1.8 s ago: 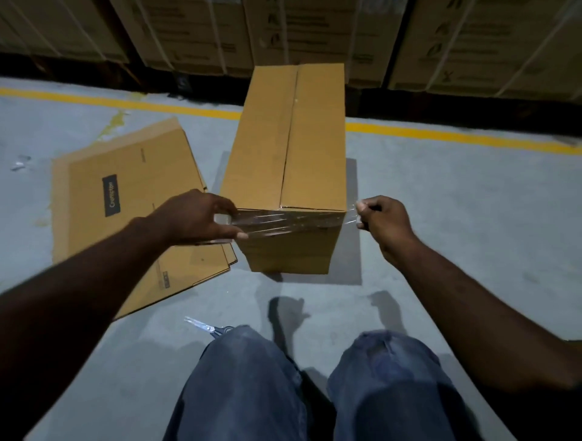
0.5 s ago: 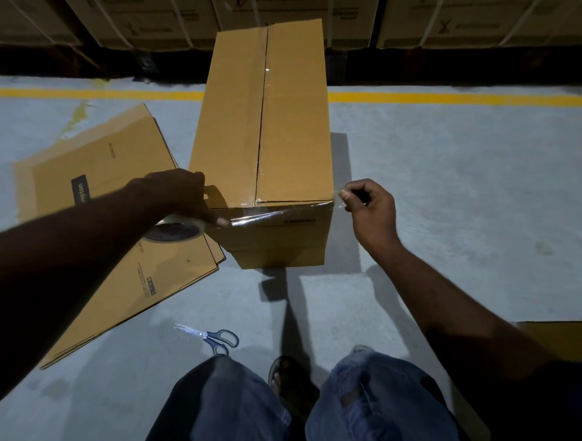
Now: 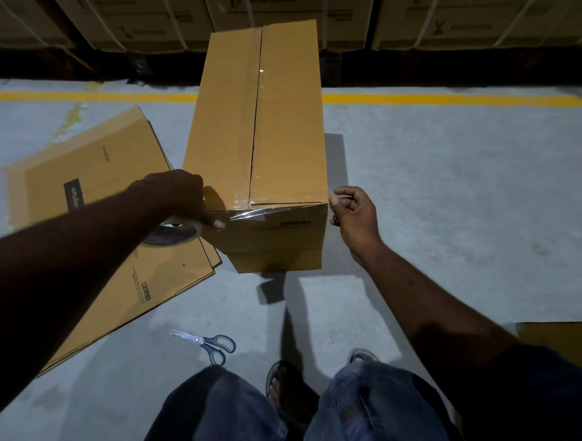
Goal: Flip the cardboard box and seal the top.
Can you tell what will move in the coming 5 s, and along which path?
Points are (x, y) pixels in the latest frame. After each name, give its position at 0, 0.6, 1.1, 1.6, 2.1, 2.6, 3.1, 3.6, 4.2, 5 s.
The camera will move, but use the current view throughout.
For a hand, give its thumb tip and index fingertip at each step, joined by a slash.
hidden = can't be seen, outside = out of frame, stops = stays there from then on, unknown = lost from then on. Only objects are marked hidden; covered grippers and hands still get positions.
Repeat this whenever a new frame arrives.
roll of clear tape: (171, 229) (175, 232) (128, 231) (140, 220) (155, 218) (162, 216) (165, 216) (167, 217) (143, 222) (146, 228)
left hand: (222, 225)/(193, 193) (225, 225)/(196, 192) (170, 241)/(169, 202) (173, 227)/(180, 189) (190, 222)/(201, 188) (190, 222)/(191, 195) (188, 222)/(187, 197) (189, 224)/(192, 197) (163, 230)/(173, 206) (167, 224)/(176, 212)
right hand: (332, 198)/(335, 196) (309, 211)/(290, 191) (323, 213)/(293, 188) (314, 209)/(307, 188) (339, 207)/(329, 188) (269, 216)/(276, 178) (237, 218)/(246, 180) (191, 220)/(187, 184) (201, 220)/(198, 203) (193, 223)/(190, 215)

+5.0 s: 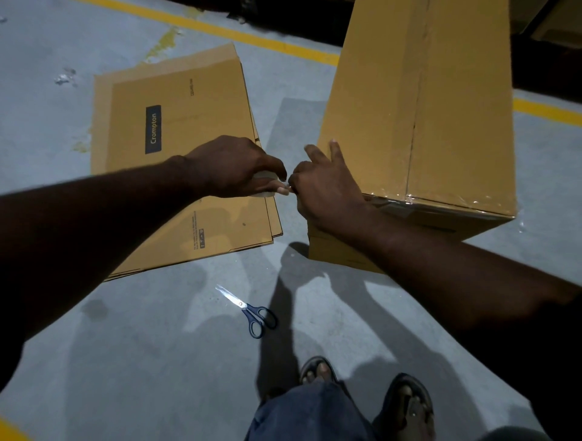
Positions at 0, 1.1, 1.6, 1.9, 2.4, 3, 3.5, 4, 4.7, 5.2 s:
roll of clear tape: (255, 180) hidden hidden hidden (257, 185) (254, 191) (256, 195) (224, 241) (190, 309) (195, 310)
blue-handled scissors: (247, 308) (247, 308) (259, 299) (269, 291) (285, 278) (304, 256) (303, 226) (283, 250) (243, 287) (250, 291)

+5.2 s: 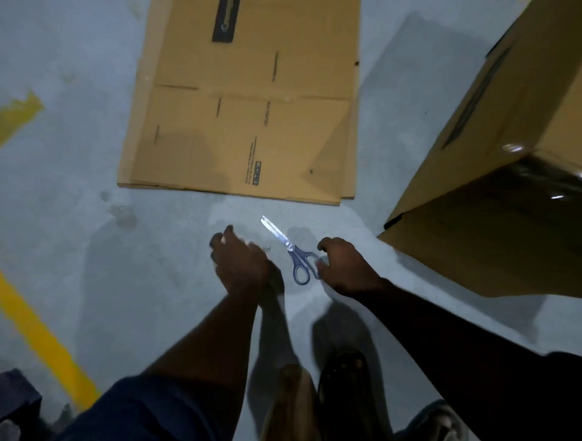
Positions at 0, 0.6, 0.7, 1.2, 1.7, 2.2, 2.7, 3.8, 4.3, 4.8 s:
assembled brown cardboard box: (509, 173) (509, 173) (509, 173) outside outside outside outside outside outside outside
left hand: (256, 242)/(235, 225) outside outside outside/(519, 112) outside outside outside outside/(537, 199) outside outside
right hand: (322, 258)/(324, 247) outside outside outside outside outside outside outside outside/(553, 244) outside

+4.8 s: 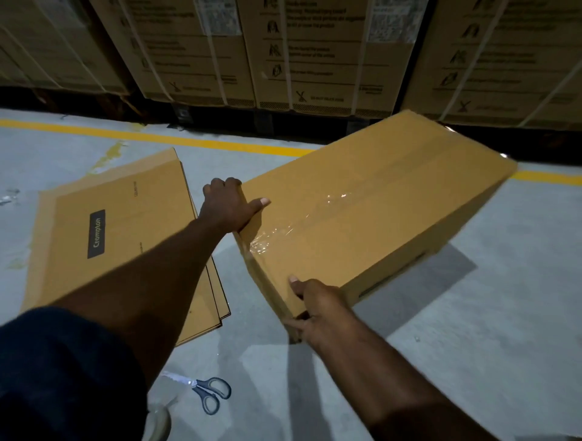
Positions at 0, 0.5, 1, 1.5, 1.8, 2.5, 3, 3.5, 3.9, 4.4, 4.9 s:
assembled brown cardboard box: (368, 218) (301, 216) (301, 209) stops
roll of clear tape: (156, 425) (156, 425) (156, 425) (156, 425) (137, 428) (172, 380) (184, 360) (287, 349) (256, 340) (289, 292) (299, 281)
left hand: (265, 198)/(233, 182) (255, 270)/(217, 260) (201, 301)/(188, 300) (171, 409)/(148, 406) (169, 413)/(156, 402) (168, 370)/(173, 357) (196, 333)/(186, 312) (316, 332)/(312, 269) (318, 350)/(302, 297) (336, 289)/(319, 274) (331, 279)/(314, 267)
right hand: (290, 277)/(307, 284) (348, 266)/(368, 254) (260, 302)/(253, 275) (191, 382)/(187, 366) (187, 396)/(187, 383) (159, 371)/(162, 362) (190, 304)/(190, 316) (306, 310)/(310, 286) (403, 284)/(403, 280) (411, 267)/(411, 267) (402, 262)/(402, 261)

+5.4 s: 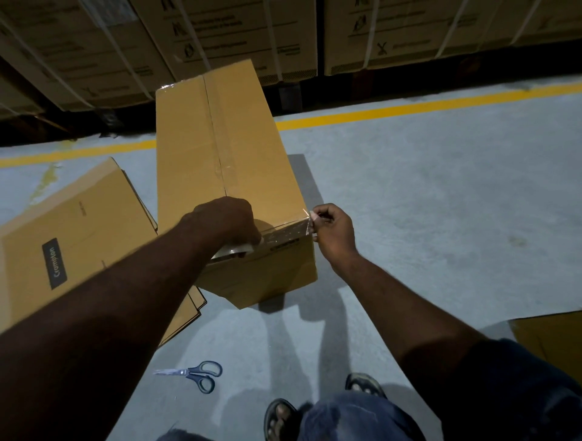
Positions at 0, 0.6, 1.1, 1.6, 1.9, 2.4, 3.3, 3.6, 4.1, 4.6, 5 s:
roll of clear tape: (227, 246) (229, 246) (226, 247) (146, 264) (154, 269) (171, 266) (108, 282) (120, 274) (131, 268) (131, 268) (108, 276)
left hand: (260, 239)/(243, 235) (257, 240)/(243, 232) (265, 241)/(243, 234) (211, 265)/(199, 236) (209, 267)/(186, 235) (208, 255)/(183, 233) (157, 281)/(149, 260) (162, 276)/(156, 251) (170, 271)/(164, 233) (171, 271)/(159, 231) (143, 280)/(143, 247)
right hand: (314, 213)/(311, 211) (317, 215)/(312, 208) (299, 227)/(284, 206) (300, 226)/(285, 205) (289, 231)/(284, 206) (251, 236)/(246, 209) (261, 233)/(254, 209) (251, 242)/(250, 209) (251, 235)/(248, 208) (188, 260)/(171, 236) (197, 260)/(177, 237)

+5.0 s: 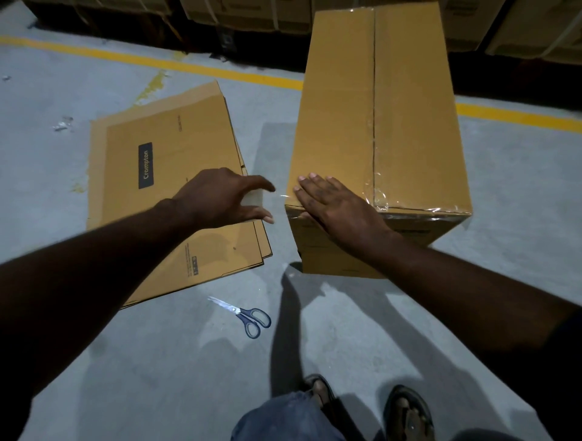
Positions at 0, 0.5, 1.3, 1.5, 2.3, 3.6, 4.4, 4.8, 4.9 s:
roll of clear tape: (242, 201) (233, 204) (237, 207) (237, 207) (248, 210) (243, 213) (242, 224) (213, 267) (197, 292)
blue-handled scissors: (242, 313) (242, 313) (242, 313) (242, 313) (239, 312) (292, 289) (289, 249) (278, 271) (272, 283)
left hand: (271, 218)/(270, 182) (257, 211)/(259, 188) (263, 207)/(261, 195) (263, 206)/(262, 195) (266, 209)/(271, 199) (271, 212)/(267, 206) (268, 209)/(264, 209) (217, 253)/(222, 249) (204, 275)/(206, 271)
right hand: (312, 215)/(303, 185) (277, 217)/(277, 189) (274, 207)/(278, 200) (275, 212)/(278, 194) (249, 317)/(252, 314) (285, 325)/(283, 317) (289, 285)/(282, 283) (275, 299)/(285, 309) (277, 308)/(287, 315)

